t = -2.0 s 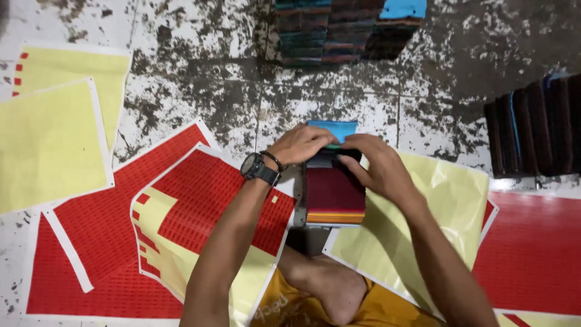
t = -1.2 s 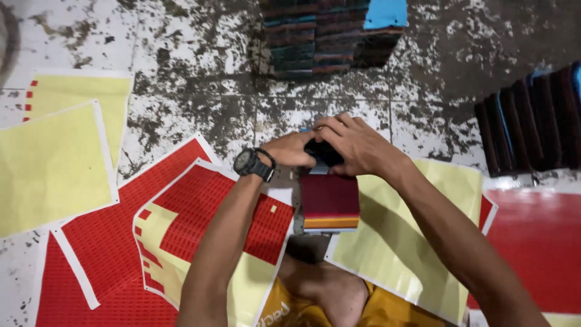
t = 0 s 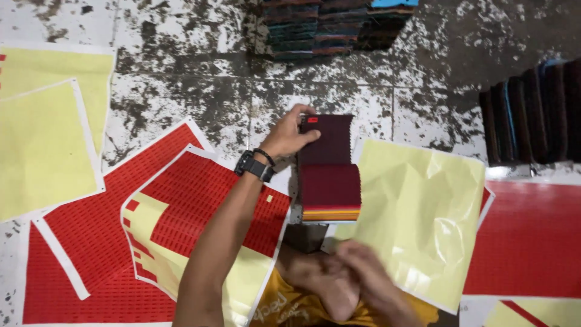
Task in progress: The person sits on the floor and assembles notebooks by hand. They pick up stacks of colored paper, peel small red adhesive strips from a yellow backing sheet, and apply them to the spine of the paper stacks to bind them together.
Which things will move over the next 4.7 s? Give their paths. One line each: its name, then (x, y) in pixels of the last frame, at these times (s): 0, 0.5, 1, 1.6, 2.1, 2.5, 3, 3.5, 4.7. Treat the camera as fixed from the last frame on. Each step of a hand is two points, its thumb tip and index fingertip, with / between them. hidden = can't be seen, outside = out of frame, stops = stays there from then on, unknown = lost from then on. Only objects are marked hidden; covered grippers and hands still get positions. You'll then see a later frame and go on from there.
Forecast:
blue-covered fabric swatch booklet: (328, 169) (330, 183) (332, 178) (331, 162) (331, 163) (331, 164) (375, 127) outside outside
left hand: (319, 133)/(314, 115) (316, 164)/(325, 149) (317, 156)/(320, 147) (320, 116)/(305, 98) (319, 119)/(310, 94) (332, 134)/(312, 98) (357, 161)/(344, 136) (427, 24)/(406, 11) outside/(379, 6)
right hand: (339, 251)/(338, 255) (339, 221)/(332, 216) (339, 193)/(333, 171) (336, 140)/(369, 109) (332, 145)/(335, 124) (335, 136)/(337, 123) (400, 87)/(390, 86) outside outside

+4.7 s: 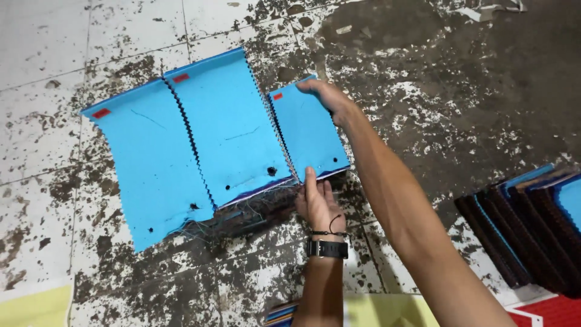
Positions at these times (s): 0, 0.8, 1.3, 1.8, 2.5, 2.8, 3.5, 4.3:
blue-covered fabric swatch booklet: (309, 130) (311, 153) hidden hidden hidden hidden hidden hidden
blue-covered fabric swatch booklet: (281, 317) (281, 317) outside outside outside stops
mostly peeled yellow sticker sheet: (390, 312) (390, 312) (390, 312) (390, 312) outside outside outside outside
left hand: (307, 165)/(306, 186) (294, 270)/(289, 266) outside outside outside outside outside outside
right hand: (300, 79)/(309, 88) (357, 185)/(359, 181) outside outside outside outside outside outside

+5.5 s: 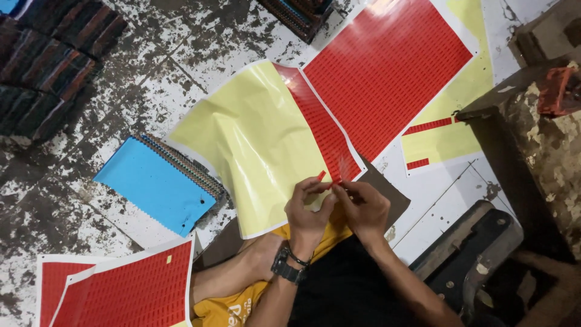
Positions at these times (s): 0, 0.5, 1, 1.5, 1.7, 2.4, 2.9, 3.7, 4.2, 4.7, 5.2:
small red sticker: (321, 175) (318, 166) (313, 158) (308, 156) (312, 155) (291, 156) (290, 163) (277, 161) (278, 162) (282, 162) (190, 162)
small red sticker: (335, 183) (328, 172) (315, 165) (310, 162) (310, 160) (299, 155) (293, 159) (288, 158) (288, 159) (288, 160) (204, 156)
small red sticker: hidden hidden (321, 171) (318, 167) (325, 171) (321, 171) (311, 178) (308, 176) (308, 177) (307, 178) (231, 166)
small red sticker: hidden hidden hidden (342, 177) (335, 182) (328, 183) (323, 183) (320, 178) (319, 179) (317, 177) (244, 159)
small red sticker: hidden hidden hidden hidden hidden hidden (307, 217) (300, 214) (299, 216) (298, 216) (230, 212)
small red sticker: hidden hidden hidden hidden hidden hidden hidden hidden (304, 225) (303, 226) (240, 220)
left hand: (335, 193)/(319, 179) (337, 189)/(317, 168) (326, 184)/(312, 164) (335, 190)/(309, 163) (340, 190)/(312, 162) (299, 176)/(292, 160) (294, 190)/(289, 166) (278, 188)/(279, 164) (278, 189)/(280, 165) (278, 188)/(281, 166) (189, 197)/(195, 169)
right hand: (335, 186)/(342, 183) (350, 185)/(356, 175) (332, 179)/(340, 177) (344, 188)/(345, 176) (340, 196)/(337, 182) (311, 210)/(319, 201) (330, 163)/(336, 157) (306, 229)/(312, 223) (329, 163)/(335, 156) (328, 161)/(333, 155) (248, 230)/(252, 221)

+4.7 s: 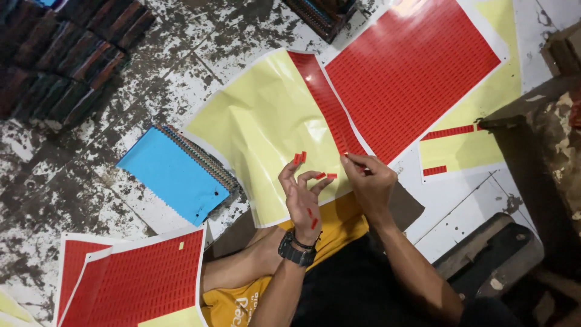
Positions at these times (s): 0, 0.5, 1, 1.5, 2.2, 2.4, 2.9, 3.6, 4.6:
blue-covered fabric swatch booklet: (175, 174) (175, 174) (175, 174) (175, 174) (175, 174) (175, 174) (180, 179) (172, 184) (188, 173)
small red sticker: (297, 159) (209, 153) (143, 208) (133, 173) (132, 160) (137, 158) (136, 157) hidden hidden
small red sticker: (303, 157) (222, 148) (109, 210) hidden hidden hidden hidden (128, 179) (134, 158)
small red sticker: (320, 175) (248, 159) hidden hidden hidden hidden hidden hidden hidden
small red sticker: (331, 175) (260, 153) hidden hidden hidden hidden hidden hidden hidden
small red sticker: (310, 213) (244, 204) hidden hidden hidden hidden hidden hidden hidden
small red sticker: (314, 223) (253, 212) hidden hidden hidden hidden hidden hidden hidden
left hand: (291, 184)/(296, 162) (206, 186)/(212, 160) (104, 236)/(135, 215) (128, 208)/(113, 196) (127, 190)/(126, 175) (126, 185)/(125, 171) (122, 189)/(111, 169) (128, 196)/(108, 174) (120, 185)/(126, 169)
right hand: (343, 160)/(348, 155) (260, 223)/(264, 214) (153, 204)/(147, 196) (134, 174)/(136, 172) (140, 159)/(140, 158) (143, 161)/(144, 158) (141, 148)/(144, 149) (137, 174)/(134, 172) (149, 148)/(140, 143)

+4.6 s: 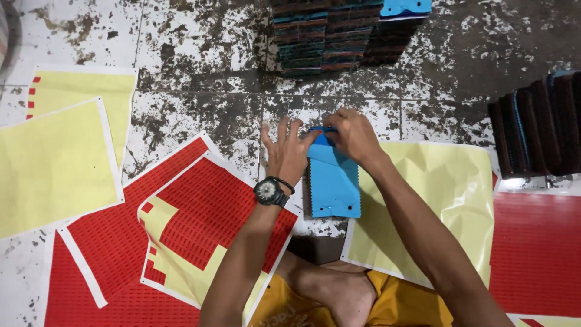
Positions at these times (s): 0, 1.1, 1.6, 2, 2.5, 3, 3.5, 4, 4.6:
small red sticker: hidden hidden hidden hidden (316, 147) (320, 135) (323, 130) (325, 134) (318, 134)
left hand: (296, 141)/(312, 135) (289, 148)/(304, 133) (299, 139)/(312, 135) (285, 145)/(292, 122) (303, 149)/(306, 125) (295, 145)/(308, 131) (299, 151)/(313, 143) (305, 157)/(318, 154) (299, 146)/(309, 140)
right hand: (328, 134)/(327, 126) (323, 135)/(321, 136) (327, 138)/(331, 127) (330, 133)/(338, 141) (325, 152)/(322, 152) (331, 137)/(327, 137) (333, 132)/(330, 132) (335, 137)/(332, 136) (325, 136)/(323, 135)

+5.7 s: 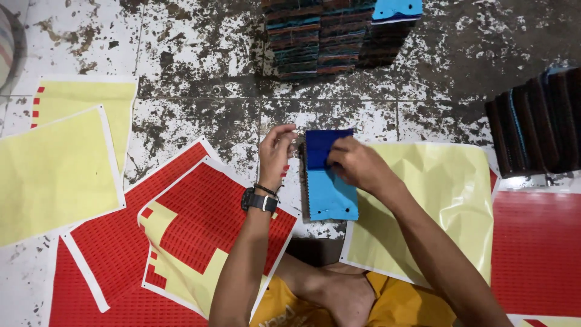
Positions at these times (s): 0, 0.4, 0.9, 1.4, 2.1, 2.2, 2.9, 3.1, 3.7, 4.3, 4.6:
small red sticker: (286, 168) (313, 164) (312, 160) (306, 148) (328, 136) (327, 127) (317, 122) (316, 126) (314, 141) stops
small red sticker: (283, 174) (290, 172) (299, 169) (302, 162) (313, 152) (316, 142) (314, 138) (314, 137) hidden hidden hidden
left hand: (291, 136)/(294, 128) (313, 125)/(322, 121) (302, 127)/(305, 123) (292, 129)/(315, 111) (272, 126)/(284, 121) (285, 134)/(285, 127) (299, 148)/(312, 139) (298, 149)/(308, 137) (288, 143)/(299, 134) (293, 148)/(301, 142) (295, 148)/(304, 142)
right hand: (334, 168)/(332, 164) (318, 163)/(316, 162) (320, 162)/(317, 162) (305, 163)/(308, 147) (322, 156)/(332, 137) (323, 144)/(332, 128) (321, 142)/(322, 126) (324, 138)/(325, 127) (317, 143)/(321, 144) stops

